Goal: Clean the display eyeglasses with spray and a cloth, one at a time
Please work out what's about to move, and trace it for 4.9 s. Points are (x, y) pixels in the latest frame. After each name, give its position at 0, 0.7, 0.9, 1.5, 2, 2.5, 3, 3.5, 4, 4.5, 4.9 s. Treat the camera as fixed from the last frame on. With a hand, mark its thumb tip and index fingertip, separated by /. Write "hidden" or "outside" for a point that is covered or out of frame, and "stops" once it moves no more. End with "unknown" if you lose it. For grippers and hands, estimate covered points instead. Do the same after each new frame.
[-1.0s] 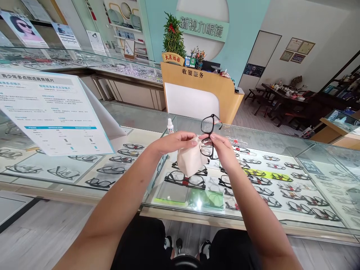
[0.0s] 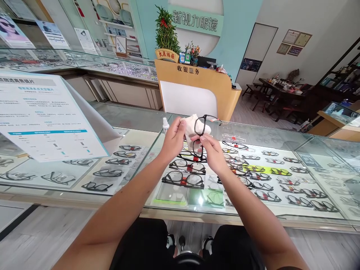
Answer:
cream cleaning cloth: (195, 128) (202, 129) (201, 129) (199, 128) (197, 128) (195, 130) (194, 131) (195, 131) (193, 129) (190, 134) (195, 131)
left hand: (186, 120)/(183, 131) (198, 127)/(194, 126) (195, 124)/(196, 124) (200, 130)/(192, 123) (199, 129)/(195, 121) (199, 131)/(199, 132) (198, 136)/(196, 130) (199, 137)/(197, 129) (203, 136)/(196, 131) (192, 123)/(190, 132) (201, 138)/(199, 129)
right hand: (200, 135)/(191, 143) (196, 139)/(189, 147) (196, 138)/(189, 147) (197, 138)/(188, 147) (197, 138)/(188, 148) (198, 139)/(189, 148) (200, 138)/(192, 148) (200, 138)/(192, 148) (197, 138)/(191, 151) (193, 141)/(186, 153) (200, 137)/(196, 151)

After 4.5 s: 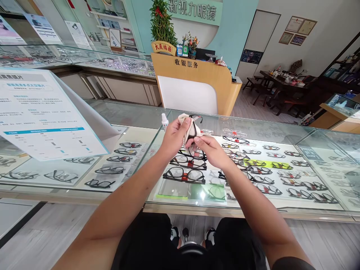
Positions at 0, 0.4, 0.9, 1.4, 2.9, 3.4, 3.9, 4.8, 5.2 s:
black-framed eyeglasses: (195, 136) (201, 134) (199, 134) (199, 133) (196, 135) (197, 134) (206, 128) stops
cream cleaning cloth: (190, 130) (195, 126) (192, 128) (193, 125) (191, 129) (191, 126) (191, 131) (198, 147) (199, 147)
left hand: (191, 118)/(189, 127) (201, 133)/(199, 124) (194, 121)/(192, 128) (203, 132)/(197, 125) (194, 122)/(192, 129) (200, 127)/(197, 125) (187, 115)/(191, 121) (207, 132)/(204, 141) (212, 144)/(206, 141)
right hand: (193, 137)/(186, 149) (200, 132)/(196, 146) (196, 134)/(193, 149) (197, 133)/(193, 149) (195, 136)/(189, 151) (197, 135)/(192, 149) (211, 126)/(199, 137) (207, 126)/(194, 131) (208, 126)/(195, 131)

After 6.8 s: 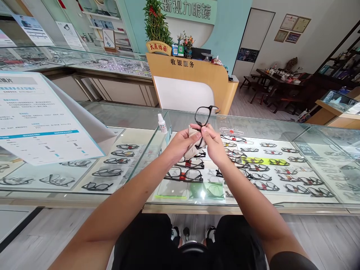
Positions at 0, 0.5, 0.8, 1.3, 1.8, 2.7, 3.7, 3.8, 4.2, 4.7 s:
black-framed eyeglasses: (202, 127) (205, 126) (203, 126) (205, 125) (202, 128) (214, 121) (229, 116) (228, 116) (220, 120) (206, 135)
cream cleaning cloth: (193, 143) (197, 144) (194, 143) (195, 148) (190, 142) (191, 138) (178, 129) (170, 128) (156, 153) (151, 154)
left hand: (203, 134)/(199, 136) (208, 144)/(204, 137) (206, 137)/(202, 131) (203, 137)/(202, 140) (198, 128)/(199, 132) (187, 119)/(192, 126) (176, 117)/(177, 125) (169, 119)/(167, 127) (164, 139)/(162, 142) (199, 143)/(187, 105)
right hand: (202, 126)/(189, 129) (207, 123)/(195, 126) (204, 124)/(191, 127) (207, 123)/(194, 127) (200, 128)/(187, 135) (213, 120)/(202, 125) (230, 118)/(218, 116) (228, 119)/(216, 116) (224, 120)/(213, 127) (208, 133)/(203, 147)

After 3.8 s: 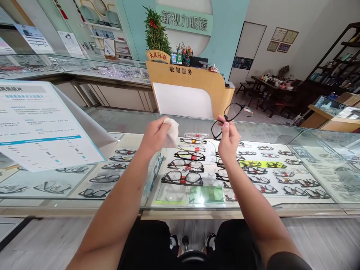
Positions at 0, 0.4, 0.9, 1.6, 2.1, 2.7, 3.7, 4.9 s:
black-framed eyeglasses: (226, 121) (219, 124) (206, 138) (207, 144) (197, 123) (228, 67) (225, 75) (226, 80)
cream cleaning cloth: (171, 133) (157, 157) (153, 158) (143, 161) stops
left hand: (171, 124)/(168, 131) (165, 144)/(163, 146) (200, 146)/(188, 111) (203, 151)/(196, 127) (193, 129)/(174, 112) (221, 75)/(192, 32) (211, 88)/(194, 62) (215, 92)/(198, 68)
right hand: (227, 123)/(215, 121) (223, 124)/(212, 131) (208, 137)/(204, 150) (208, 143)/(205, 156) (210, 134)/(219, 112) (246, 89)/(269, 52) (242, 92)/(259, 76) (238, 95)/(249, 81)

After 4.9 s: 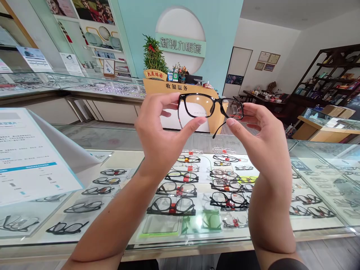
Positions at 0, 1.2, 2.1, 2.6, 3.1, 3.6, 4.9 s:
black-framed eyeglasses: (214, 106) (208, 102) (203, 100) (211, 105) (211, 106) (209, 101) (204, 103)
left hand: (204, 119)/(185, 98) (195, 110)/(178, 93) (188, 110)/(176, 94) (204, 120)/(181, 96) (204, 125)/(178, 97) (199, 119)/(172, 88) (201, 122)/(169, 85)
right hand: (227, 121)/(238, 105) (229, 123)/(235, 102) (224, 126)/(229, 98) (233, 113)/(235, 104) (233, 110)/(234, 105) (250, 104)/(243, 95) (246, 103)/(238, 97)

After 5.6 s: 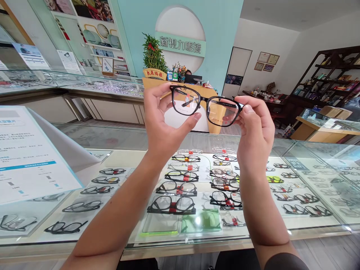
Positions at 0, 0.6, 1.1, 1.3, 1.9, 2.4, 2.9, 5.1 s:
black-framed eyeglasses: (205, 106) (205, 110) (200, 118) (201, 117) (207, 115) (209, 120) (209, 112) hidden
left hand: (201, 121)/(172, 88) (202, 127)/(178, 87) (203, 133)/(195, 92) (203, 133)/(197, 94) (203, 115)/(190, 102) (205, 120)/(199, 120) (210, 120)/(205, 123) unknown
right hand: (244, 107)/(232, 97) (237, 113)/(226, 100) (210, 124)/(207, 125) (209, 124)/(205, 125) (212, 119)/(208, 122) (215, 121)/(213, 127) (215, 118)/(212, 120) (252, 127)/(266, 151)

